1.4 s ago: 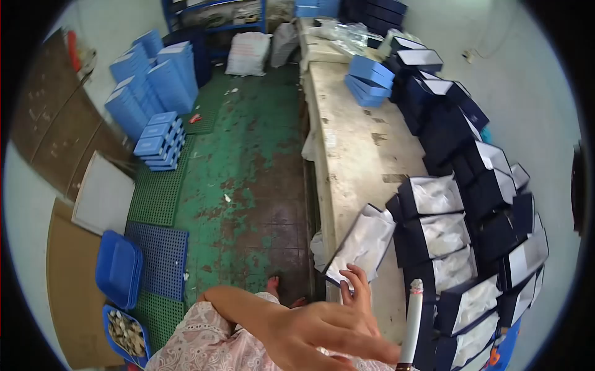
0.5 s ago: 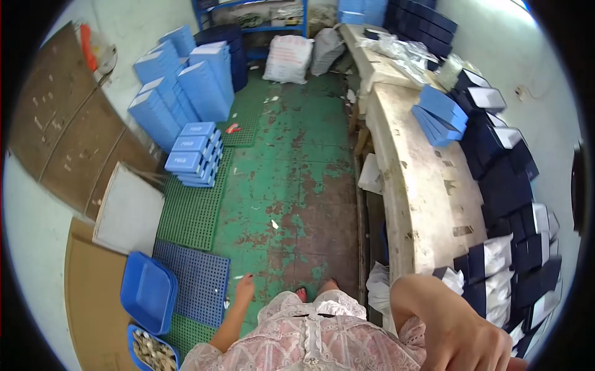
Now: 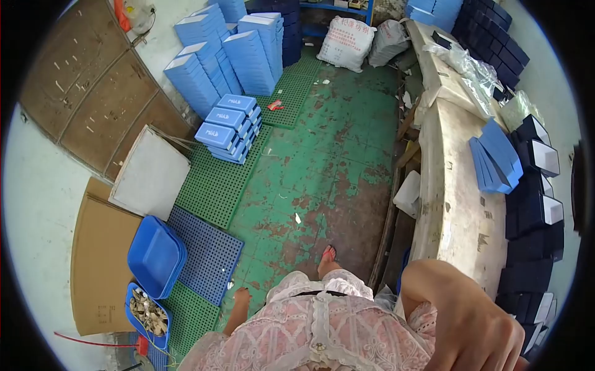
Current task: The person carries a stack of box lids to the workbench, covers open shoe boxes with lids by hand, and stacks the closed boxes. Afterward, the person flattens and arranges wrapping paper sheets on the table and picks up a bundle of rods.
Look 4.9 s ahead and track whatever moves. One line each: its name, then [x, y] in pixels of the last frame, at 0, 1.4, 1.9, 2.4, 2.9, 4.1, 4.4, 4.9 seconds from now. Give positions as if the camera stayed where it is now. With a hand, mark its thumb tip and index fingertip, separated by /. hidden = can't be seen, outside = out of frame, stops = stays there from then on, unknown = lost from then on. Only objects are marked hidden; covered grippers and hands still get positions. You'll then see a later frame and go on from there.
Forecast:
tall stack of blue lids: [421, 7] [421, 7] [421, 7] [421, 7] [421, 7] [421, 7] [421, 7] outside
left hand: [247, 291]/[248, 290] [300, 111]/[302, 112] [317, 92]/[316, 94] [329, 45]/[328, 47] [356, 29]/[355, 31] outside [400, 5]/[399, 7] [404, 8]/[406, 12]

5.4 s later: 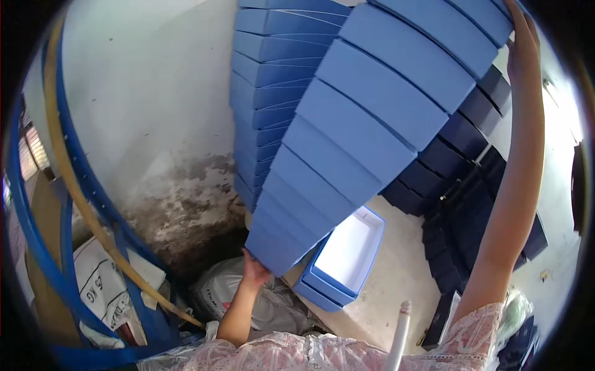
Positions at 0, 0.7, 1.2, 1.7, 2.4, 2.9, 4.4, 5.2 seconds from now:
tall stack of blue lids: [358, 134] [385, 162] [501, 229] hidden hidden hidden hidden hidden
left hand: [243, 247]/[269, 245] [234, 248]/[249, 239] [284, 247]/[302, 235] [475, 347]/[481, 346] unknown

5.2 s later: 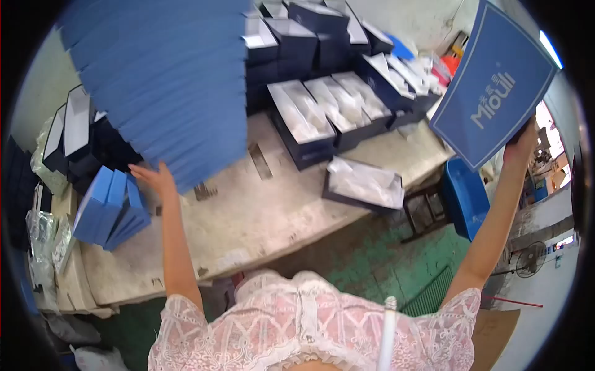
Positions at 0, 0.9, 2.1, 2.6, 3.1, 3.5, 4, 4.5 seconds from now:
navy shoe box with tissue: [363, 185] [356, 182] [358, 218] [313, 218] [306, 215] [283, 208] [298, 241] hidden
navy shoe box with tissue: [300, 119] [300, 119] [300, 119] [300, 119] [300, 119] [303, 129] [262, 191] [267, 189]
blue Miouli lid: [493, 88] [391, 184] [352, 220] [310, 221] [300, 215] [271, 199] [272, 224] [272, 224]
left hand: [159, 160]/[130, 166] [332, 176]/[331, 166] [314, 200]/[314, 201] [266, 197]/[268, 198] [285, 212]/[260, 218] [273, 205]/[248, 207] [241, 241]/[238, 237] [257, 228]/[248, 222]
right hand: [533, 111]/[521, 99] [401, 161]/[394, 168] [335, 176]/[330, 180] [292, 170]/[289, 176] [300, 172]/[296, 154] [321, 151]/[318, 142] [310, 229]/[303, 224] unknown

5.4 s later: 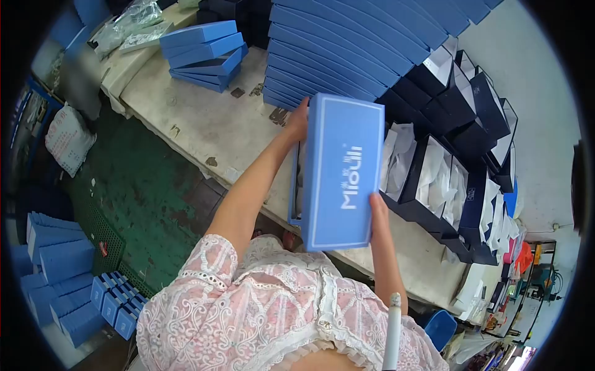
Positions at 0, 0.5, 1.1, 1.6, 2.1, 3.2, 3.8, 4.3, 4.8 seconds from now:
navy shoe box with tissue: [302, 172] [297, 173] [320, 187] [321, 178] [317, 189] hidden hidden hidden [298, 164]
navy shoe box with tissue: [398, 162] [398, 162] [398, 162] [398, 162] [398, 162] [366, 205] [379, 225] [372, 190] [368, 208]
blue Miouli lid: [344, 172] [326, 171] [321, 183] [322, 171] [318, 183] [262, 156] stops
blue Miouli lid: hidden hidden hidden hidden hidden hidden hidden [381, 221] [367, 211]
left hand: [318, 118]/[310, 97] [309, 101]/[316, 111] [305, 122]/[306, 130] [305, 123]/[304, 122] [306, 167]/[284, 150] unknown
right hand: [372, 193]/[363, 189] [349, 190]/[356, 186] [359, 134]/[344, 139] [354, 131]/[346, 136] [341, 176]/[340, 172] [338, 244]/[340, 237] [389, 270]/[396, 262] [384, 252]/[379, 248] [372, 237]/[377, 236]

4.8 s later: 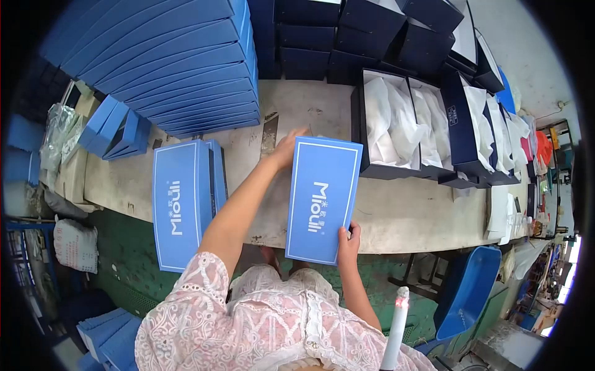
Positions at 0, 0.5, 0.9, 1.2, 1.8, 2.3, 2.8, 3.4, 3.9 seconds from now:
navy shoe box with tissue: [321, 197] [318, 189] [299, 181] [307, 191] [306, 225] [297, 218] [294, 203] [289, 208] [200, 215]
blue Miouli lid: [323, 199] [320, 190] [317, 193] [316, 193] [307, 225] [299, 217] [296, 205] [295, 197] [160, 219]
left hand: [309, 151]/[315, 139] [290, 124]/[306, 131] [294, 166]/[292, 144] [308, 144]/[310, 133] [287, 172]/[294, 171] [276, 163]/[279, 167] [273, 149]/[264, 143] [271, 193]/[253, 175] [130, 200]/[125, 180]
right hand: [339, 228]/[348, 221] [345, 211]/[350, 205] [335, 215]/[342, 206] [332, 215]/[343, 204] [336, 180]/[336, 170] [328, 160]/[322, 160] [319, 145]/[323, 137] [324, 202]/[327, 187] [387, 177]/[392, 164]

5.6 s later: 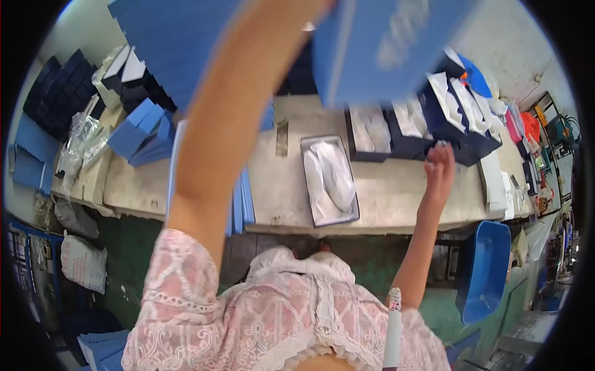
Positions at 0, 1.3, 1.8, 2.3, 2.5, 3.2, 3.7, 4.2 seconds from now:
navy shoe box with tissue: [329, 181] [329, 169] [333, 193] [325, 190] [325, 195] [304, 141] [198, 169] hidden
navy shoe box with tissue: [369, 132] [369, 132] [369, 132] [369, 132] [369, 132] [364, 153] [335, 156] [335, 156]
blue Miouli lid: [390, 42] [329, 180] [333, 198] [325, 195] [324, 199] [306, 138] [183, 166] [173, 148]
left hand: outside [312, 132]/[311, 132] [309, 160]/[306, 163] [302, 158]/[296, 153] [299, 162]/[285, 155] [280, 167]/[256, 156] [147, 163]/[153, 166] [150, 191]/[127, 165]
right hand: [445, 156]/[447, 138] [347, 156]/[351, 153] [344, 153]/[340, 155] [334, 152]/[334, 150] [331, 151]/[332, 149] [355, 190]/[347, 188] outside outside

